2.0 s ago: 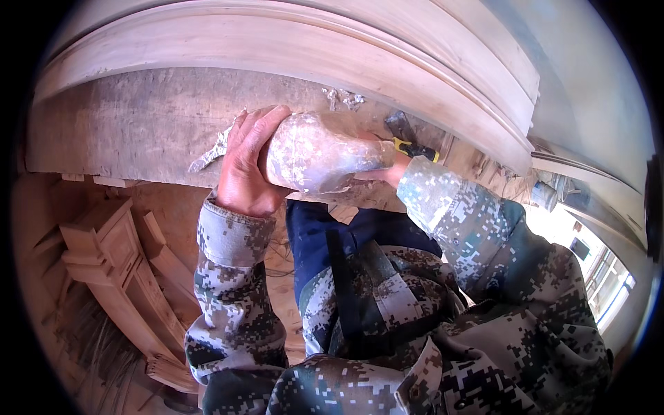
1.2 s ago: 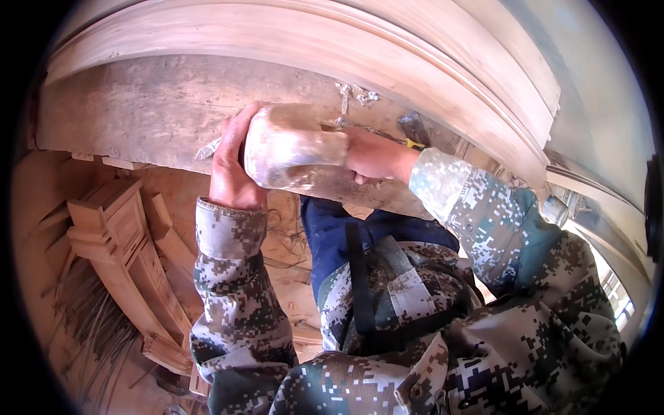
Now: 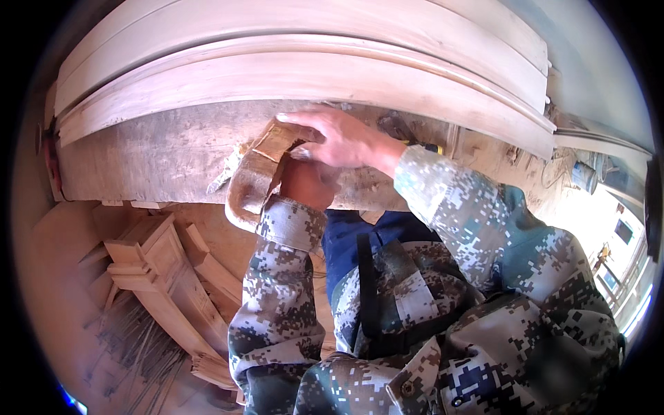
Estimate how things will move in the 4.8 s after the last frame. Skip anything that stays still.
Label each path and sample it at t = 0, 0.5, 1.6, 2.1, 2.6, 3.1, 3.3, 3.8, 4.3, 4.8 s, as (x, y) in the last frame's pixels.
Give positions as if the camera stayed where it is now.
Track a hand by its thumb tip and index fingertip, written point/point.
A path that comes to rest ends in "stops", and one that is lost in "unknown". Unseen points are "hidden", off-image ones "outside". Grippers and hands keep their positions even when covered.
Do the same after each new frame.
cut-open plastic glue jug: (265, 171) (274, 184) (274, 174) (268, 170) (263, 175) (261, 170) (264, 165) (260, 154) (274, 159) (291, 163)
left hand: (336, 183)/(327, 162) (337, 201)/(334, 179) (348, 213)/(344, 177) (341, 215)/(332, 196) (334, 210)/(327, 189) (336, 210)/(331, 181) (337, 207)/(329, 180) (322, 211)/(316, 212) (340, 207)/(329, 205) (345, 223)/(337, 212)
right hand: (300, 152)/(280, 120) (309, 155)/(281, 135) (317, 147)/(291, 124) (310, 144)/(290, 120) (295, 142)/(280, 119) (298, 143)/(281, 118) (297, 144)/(282, 119) (301, 134)/(287, 114) (308, 132)/(292, 112) (302, 137)/(301, 113)

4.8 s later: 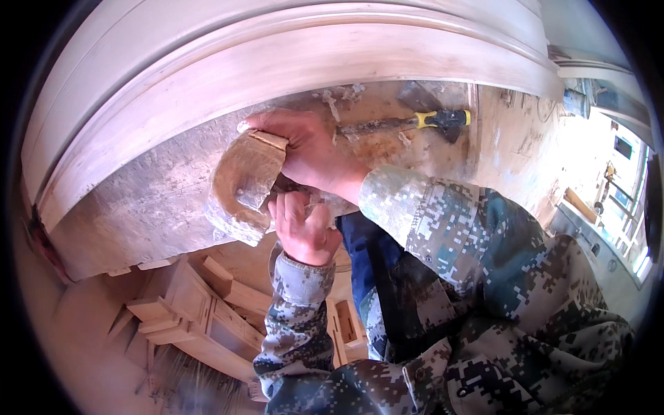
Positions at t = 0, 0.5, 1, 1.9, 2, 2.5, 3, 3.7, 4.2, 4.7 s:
cut-open plastic glue jug: (252, 185) (250, 184) (272, 235) (279, 235) (279, 242) (267, 225) (270, 175) (281, 133) (252, 125) (226, 165)
left hand: (330, 225)/(318, 219) (327, 217)/(281, 219) (273, 177)/(292, 162) (295, 165)/(319, 157) (296, 172)/(319, 165) (313, 184)/(324, 170) (330, 188)/(341, 193) (258, 265)/(265, 242) (331, 167)/(324, 142) (323, 181)/(304, 166)
right hand: (254, 152)/(243, 128) (257, 147)/(241, 129) (257, 215)/(233, 217) (269, 203)/(234, 206) (271, 214)/(236, 219) (255, 191)/(224, 173) (259, 149)/(242, 131) (270, 116)/(248, 98) (268, 109)/(241, 92) (261, 122)/(221, 112)

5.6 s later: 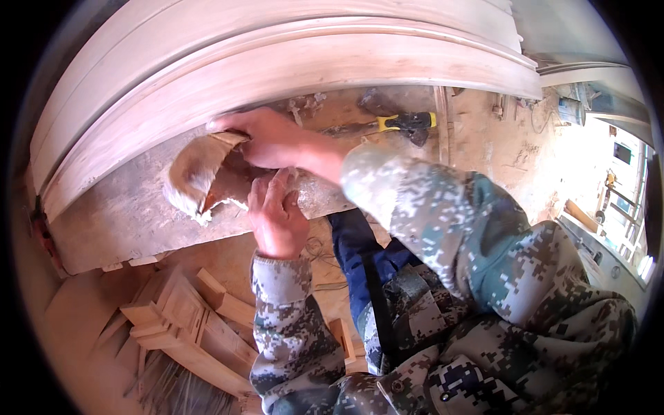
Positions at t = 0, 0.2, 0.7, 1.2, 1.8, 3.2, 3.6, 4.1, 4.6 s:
cut-open plastic glue jug: (216, 174) (220, 182) (223, 182) (277, 195) (300, 228) (347, 235) (348, 236) (310, 249) (334, 237)
putty knife with yellow-black handle: (384, 123) (384, 123) (388, 134) (411, 172) (413, 215) (413, 216) (421, 201) (416, 194) (434, 200)
left hand: (286, 196)/(286, 174) (285, 193)/(277, 176) (219, 192)/(139, 156) (210, 237)/(220, 239) (243, 249)/(225, 246) (311, 225)/(296, 217) (320, 248)/(278, 238) (290, 266)/(257, 253) (300, 228)/(269, 238)
right hand: (242, 153)/(221, 125) (338, 135)/(312, 103) (420, 137)/(407, 119) (433, 205)/(420, 171) (450, 244)/(429, 206) (445, 241)/(431, 207) (448, 229)/(438, 201) (457, 217)/(436, 187) (506, 212)/(452, 198)

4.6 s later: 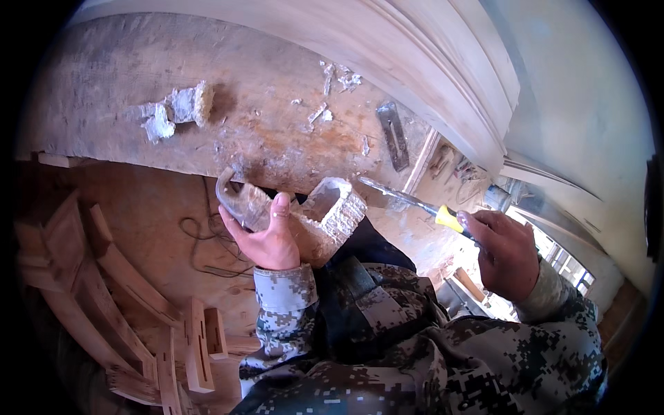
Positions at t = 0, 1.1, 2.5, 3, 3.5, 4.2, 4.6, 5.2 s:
cut-open plastic glue jug: (301, 218) (296, 199) (299, 192) (299, 185) (296, 186) (294, 194) (291, 193) (285, 196)
putty knife with yellow-black handle: (442, 215) (244, 170) (312, 162) (307, 149) (301, 121) (302, 130) (310, 155) (298, 139)
left hand: (283, 193)/(228, 191) (300, 190)/(234, 199) (313, 180)/(231, 196) (318, 174)/(231, 185) (306, 178)/(227, 187) (302, 187)/(222, 195) (296, 184)/(221, 197) (288, 184)/(216, 198)
right hand: (487, 243)/(462, 217) (457, 220)/(404, 176) (505, 207)/(443, 188) (496, 226)/(433, 185) (499, 186)/(428, 160) (488, 186)/(434, 162) (501, 207)/(440, 184) (484, 191)/(424, 171)

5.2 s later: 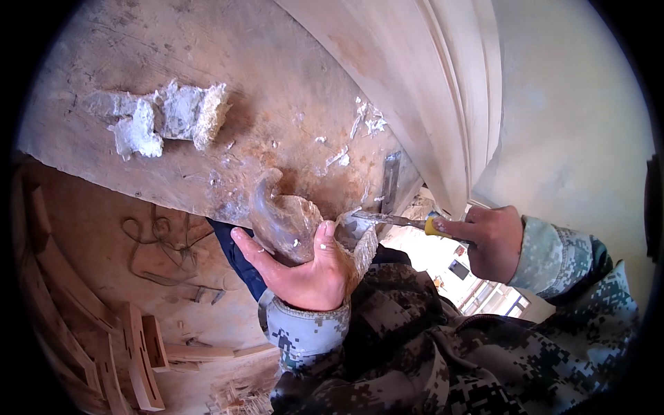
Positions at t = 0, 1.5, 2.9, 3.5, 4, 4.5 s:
cut-open plastic glue jug: (306, 228) (310, 234) (318, 223) (310, 186) (295, 215) (289, 254)
putty knife with yellow-black handle: (431, 225) (419, 227) (384, 154) stops
left hand: (330, 225)/(232, 225) (320, 231)/(225, 230) (333, 251)/(319, 292) (350, 272)/(324, 257) (339, 138)/(333, 145) (325, 155)/(312, 169)
right hand: (478, 245)/(438, 226) (467, 254)/(434, 232) (346, 154)/(352, 148) (357, 162)/(343, 153) (337, 212)/(333, 190) (342, 175)/(350, 137)

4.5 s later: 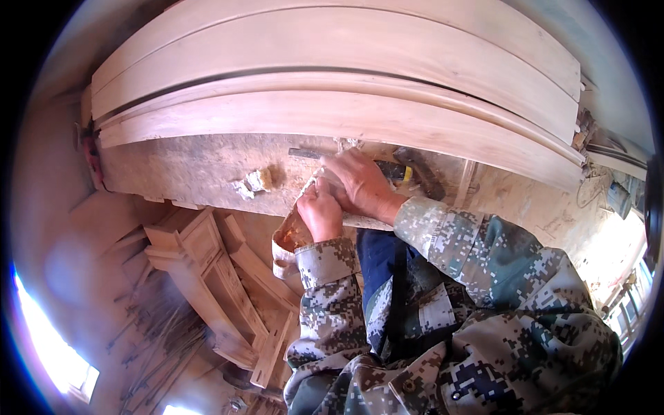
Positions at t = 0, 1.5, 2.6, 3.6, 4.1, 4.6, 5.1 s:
cut-open plastic glue jug: (294, 230) (331, 237) (332, 233) (326, 226) (322, 224) (323, 228) (308, 235)
thin strip of dried glue: hidden (313, 193) (247, 165) (240, 154) stops
left hand: (321, 177)/(329, 186) (304, 181)/(311, 190) (246, 198)/(250, 176) (348, 253)/(308, 243) (341, 252)/(307, 244) (343, 260)/(311, 251) (302, 266)/(275, 246)
right hand: (335, 187)/(326, 163) (344, 176)/(338, 168) (340, 169)/(341, 153) (309, 189)/(313, 196) (312, 206)/(318, 207) (318, 211)/(323, 210) (338, 221)/(319, 210)

